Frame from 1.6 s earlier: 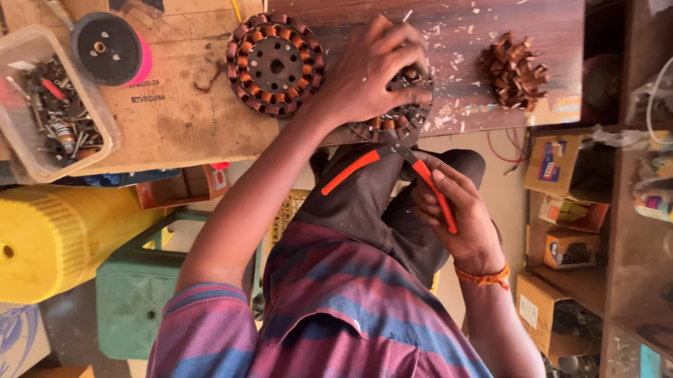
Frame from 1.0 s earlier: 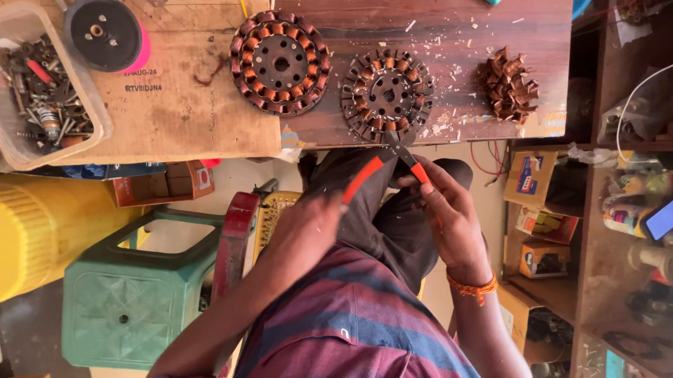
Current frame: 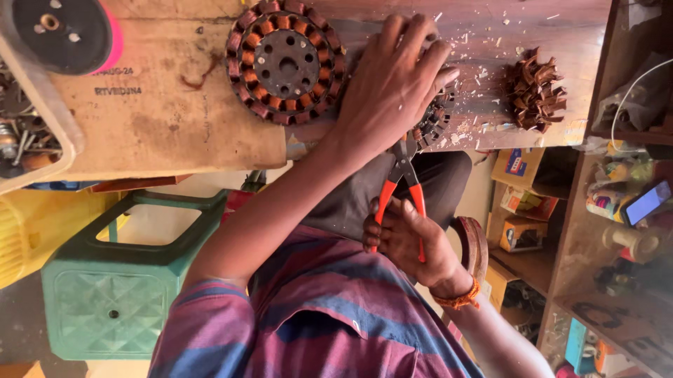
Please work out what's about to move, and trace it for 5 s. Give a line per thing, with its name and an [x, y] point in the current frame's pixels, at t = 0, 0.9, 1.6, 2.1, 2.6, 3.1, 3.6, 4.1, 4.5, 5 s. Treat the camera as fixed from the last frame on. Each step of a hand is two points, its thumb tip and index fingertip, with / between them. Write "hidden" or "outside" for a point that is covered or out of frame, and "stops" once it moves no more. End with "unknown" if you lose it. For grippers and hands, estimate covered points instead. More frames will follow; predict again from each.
partly stripped motor stator with one ring of copper coils: [406, 97] [406, 101] [416, 98] [408, 90] [418, 70] [404, 84] [424, 83] stops
red-handled cutting pliers: [403, 178] [421, 189] outside outside stops
left hand: [463, 66]/[442, 43] [444, 65]/[437, 50] [418, 161]/[425, 102] [417, 153]/[468, 43] [430, 138]/[408, 8] [406, 146]/[384, 25] [426, 143]/[423, 25] [415, 172]/[443, 115] [385, 195]/[377, 161] [348, 166]/[345, 131]
right hand: [410, 204]/[376, 206] [413, 210]/[415, 207] [461, 3]/outside [527, 170]/[521, 159] [512, 213]/[506, 209] [483, 211]/[478, 206] [483, 210]/[479, 203] [490, 210]/[485, 205] [503, 220]/[496, 217] [503, 221]/[496, 221]

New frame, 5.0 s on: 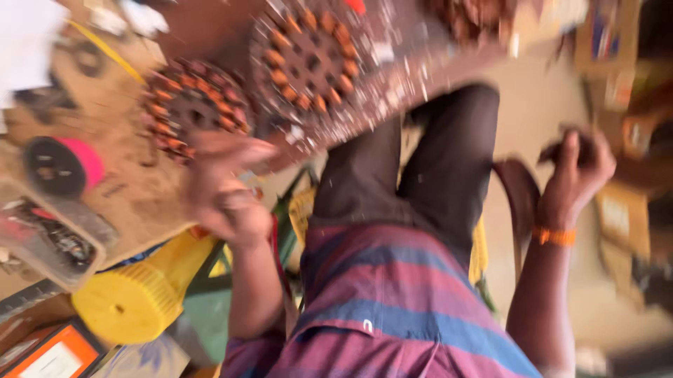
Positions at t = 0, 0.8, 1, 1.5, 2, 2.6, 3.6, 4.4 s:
partly stripped motor stator with one ring of copper coils: [311, 61] [311, 61] [311, 61] [337, 60] [351, 72] [344, 75] [346, 73] [339, 69]
teal-handled needle-nose pliers: hidden outside outside [438, 104] [425, 126] [418, 124] [422, 114] [418, 127]
left hand: [238, 192]/[258, 146] [341, 216]/[338, 208] [329, 195]/[322, 187] [354, 21]/outside [383, 18]/outside [377, 17]/outside [372, 3]/outside [371, 10]/outside
right hand: [571, 134]/[563, 137] outside outside [453, 119]/[457, 78] [442, 143]/[437, 106] [433, 144]/[428, 109] [431, 125]/[433, 88] [419, 151]/[425, 161]

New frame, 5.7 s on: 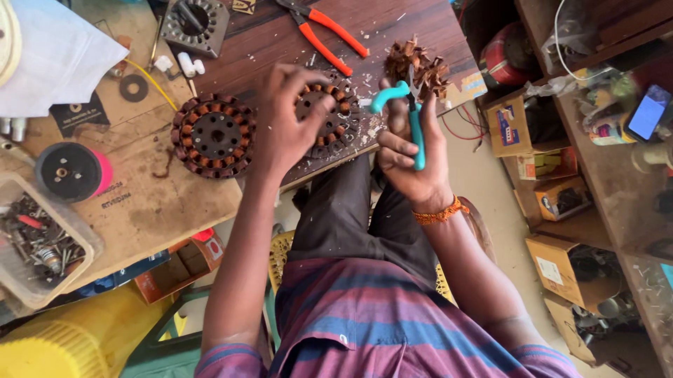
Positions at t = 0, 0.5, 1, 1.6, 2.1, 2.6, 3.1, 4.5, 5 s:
teal-handled needle-nose pliers: [411, 103] [436, 123] [383, 163] [372, 163] [377, 169] [381, 163] [433, 113] [372, 167] [370, 172]
left hand: [334, 101]/[325, 79] [321, 166]/[340, 83] [327, 164]/[337, 74] [324, 168]/[327, 74] [325, 169]/[327, 76] [333, 169]/[326, 76] [353, 156]/[317, 74] [329, 174]/[324, 75] [327, 172]/[324, 75]
right hand: [437, 99]/[392, 91] [459, 126]/[410, 128] [388, 173]/[386, 147] [383, 163]/[383, 150] [385, 179]/[362, 178] [383, 163]/[383, 149] [440, 100]/[415, 109] [368, 177]/[373, 157] [366, 185]/[361, 188]

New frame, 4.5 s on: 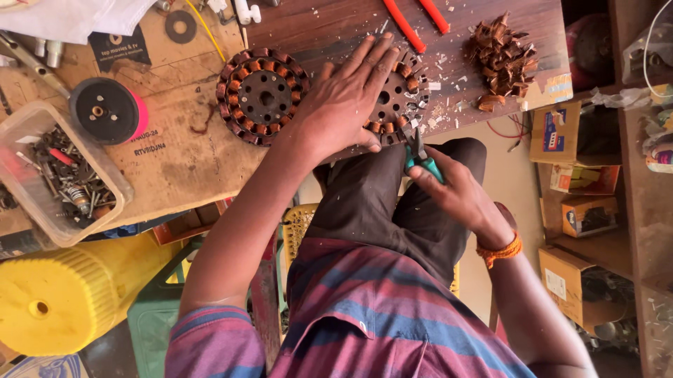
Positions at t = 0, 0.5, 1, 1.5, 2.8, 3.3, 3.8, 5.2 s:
teal-handled needle-nose pliers: [420, 159] [415, 162] [412, 162] [492, 108] [433, 150] [427, 155] [422, 157] [530, 90]
left hand: [371, 157]/[390, 46] [369, 154]/[390, 46] [372, 153]/[384, 48] [389, 148]/[374, 48] [371, 159]/[411, 58] [364, 149]/[403, 49] [358, 133]/[405, 51] [398, 146]/[418, 54]
right hand: [415, 169]/[421, 147] [409, 176]/[401, 178] [396, 175]/[397, 174] [502, 112]/[470, 118] [441, 161]/[443, 137] [425, 169]/[431, 153] [428, 171]/[407, 172] [570, 101]/[560, 133]

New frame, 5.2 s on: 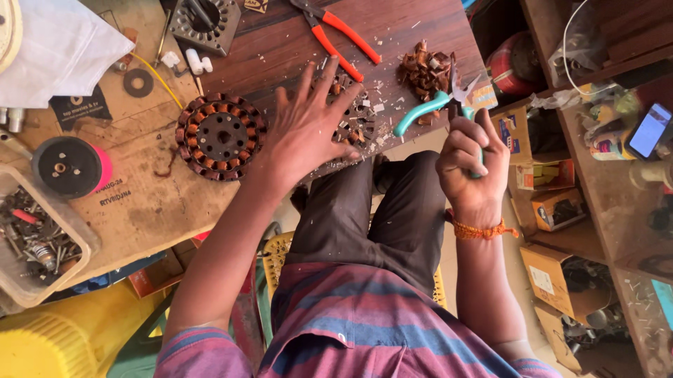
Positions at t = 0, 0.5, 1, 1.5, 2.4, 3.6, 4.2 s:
teal-handled needle-nose pliers: [455, 103] [399, 166] [376, 165] [378, 173] [378, 175] [478, 170] [384, 174]
small copper coil piece: hidden hidden hidden [354, 142] [360, 137] [468, 43] [468, 43]
left hand: [354, 166]/[358, 83] [341, 172]/[358, 92] [334, 174]/[365, 80] [328, 177]/[352, 76] [329, 178]/[345, 80] [335, 182]/[349, 92] [325, 183]/[354, 85]
right hand: [490, 108]/[487, 136] [419, 176]/[408, 155] [383, 171]/[385, 147] [376, 190]/[381, 168] [388, 179]/[354, 186] [494, 175]/[487, 149] [387, 184]/[392, 162]

